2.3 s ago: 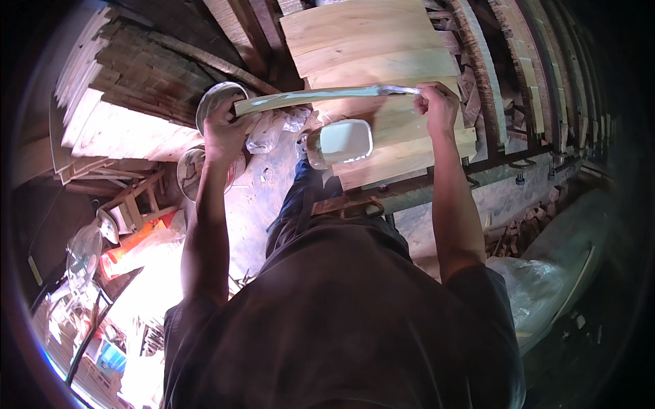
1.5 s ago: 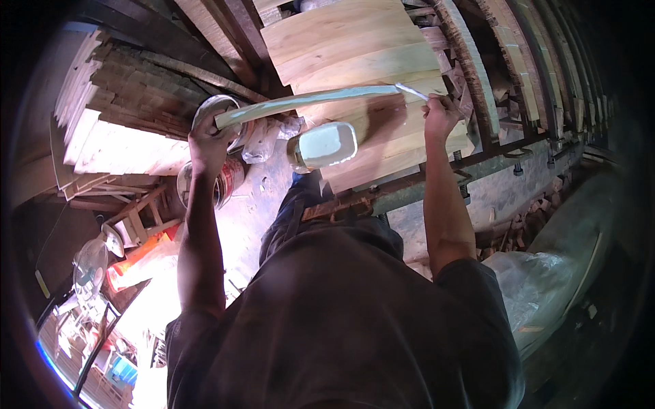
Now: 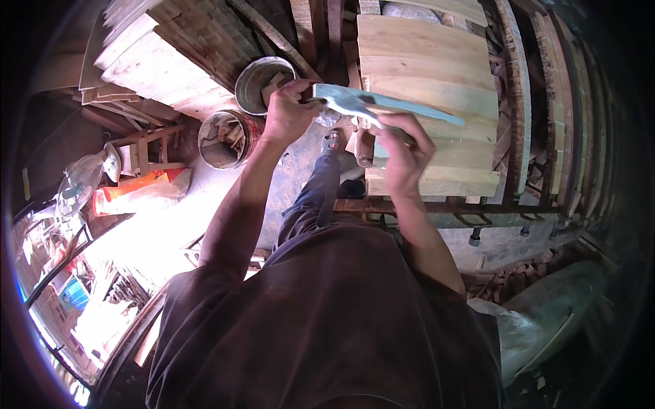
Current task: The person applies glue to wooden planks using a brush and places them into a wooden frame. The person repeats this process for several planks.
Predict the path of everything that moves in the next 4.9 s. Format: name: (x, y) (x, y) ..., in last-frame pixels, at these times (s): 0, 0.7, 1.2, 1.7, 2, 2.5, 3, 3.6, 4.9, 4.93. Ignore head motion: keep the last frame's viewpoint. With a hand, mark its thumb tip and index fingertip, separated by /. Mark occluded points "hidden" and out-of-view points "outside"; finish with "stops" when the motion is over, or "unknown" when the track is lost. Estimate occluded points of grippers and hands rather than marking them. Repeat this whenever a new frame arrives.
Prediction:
glue brush: (360, 112) (457, 132) (410, 120) (422, 128) (449, 127) (443, 126) (350, 112) (352, 120) (471, 139) (474, 139)
light wooden plank: (394, 104) (396, 106) (393, 106) (396, 106) (395, 104) (391, 106) (399, 109) (398, 112) (384, 87) (384, 86)
left hand: (327, 105)/(322, 90) (331, 105)/(324, 93) (312, 109)/(311, 90) (311, 107)/(309, 92) (307, 105)/(305, 91) (315, 110)/(310, 94) (324, 113)/(318, 99) (319, 116)/(315, 102) (306, 80)/(306, 68) (306, 80)/(306, 68)
right hand: (387, 131)/(382, 120) (470, 144)/(469, 137) (432, 134)/(427, 128) (430, 137)/(430, 132) (459, 138)/(458, 133) (452, 137)/(451, 133) (385, 126)/(374, 117) (383, 140)/(376, 129) (484, 148)/(480, 147) (484, 147)/(481, 146)

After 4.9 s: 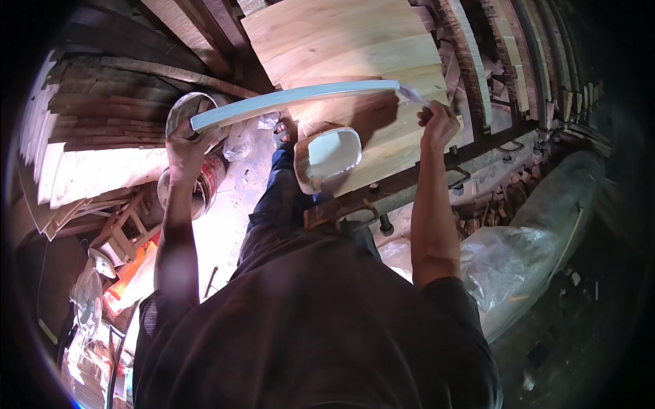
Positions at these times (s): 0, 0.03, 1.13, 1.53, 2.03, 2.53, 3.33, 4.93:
glue brush: (417, 98) (419, 97) (351, 160) (350, 160) (350, 160) (350, 160) (350, 160) (356, 155)
light wooden plank: (295, 98) (295, 97) (310, 8) outside outside outside outside outside
light wooden plank: (317, 9) (317, 9) (317, 9) (317, 9) (317, 9) (317, 9) (325, 2) (344, 81)
left hand: (216, 131)/(210, 117) (216, 131)/(210, 117) (218, 43)/(233, 41) (244, 2)/(247, 5) (247, 18)/(244, 21) (261, 11)/(249, 20) (261, 12)/(248, 21) (271, 108)/(271, 98)
right hand: (433, 105)/(429, 103) (434, 104)/(429, 102) (356, 172)/(372, 154) (374, 193)/(380, 184) (372, 196)/(375, 186) (378, 190)/(379, 181) (366, 187)/(367, 179) (363, 164)/(365, 144)

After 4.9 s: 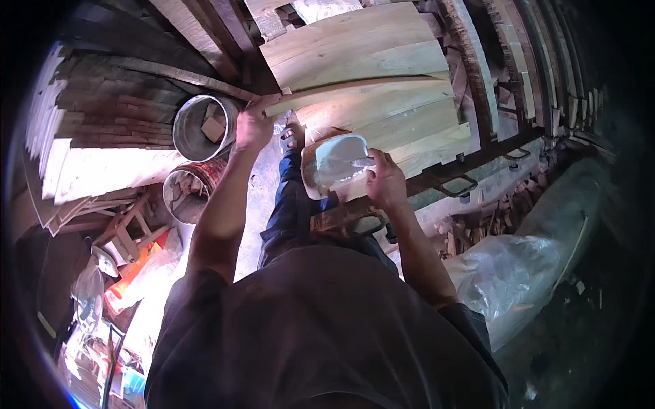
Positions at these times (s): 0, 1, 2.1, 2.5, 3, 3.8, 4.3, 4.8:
glue brush: (363, 162) (354, 159) (368, 120) (295, 88) (350, 81) (426, 76) (458, 79) (435, 83)
left hand: (280, 112)/(280, 102) (280, 107)/(270, 93) (273, 211)/(263, 201) (263, 220)/(253, 213) (264, 221)/(255, 213) (260, 220)/(250, 210) (261, 217)/(251, 207) (268, 213)/(258, 203)
right hand: (371, 171)/(373, 151) (363, 153)/(364, 156) (394, 115)/(393, 123) (307, 75)/(316, 76) (363, 70)/(369, 71) (443, 73)/(447, 74) (470, 80)/(469, 76) (444, 87)/(447, 82)

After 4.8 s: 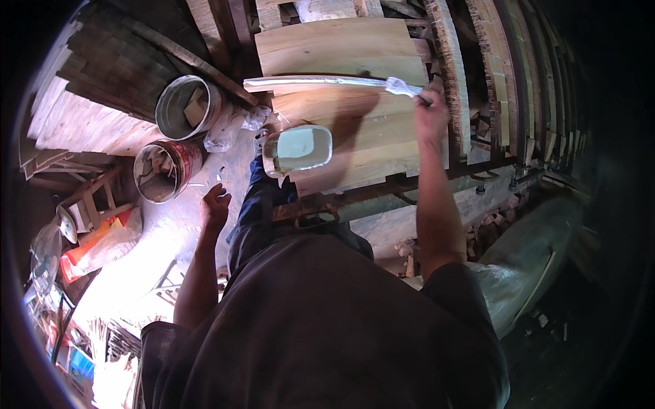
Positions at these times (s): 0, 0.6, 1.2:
glue brush: (409, 91) (268, 81) (375, 85)
right hand: (417, 97)/(421, 92) (276, 83)/(280, 76) (391, 93)/(389, 98)

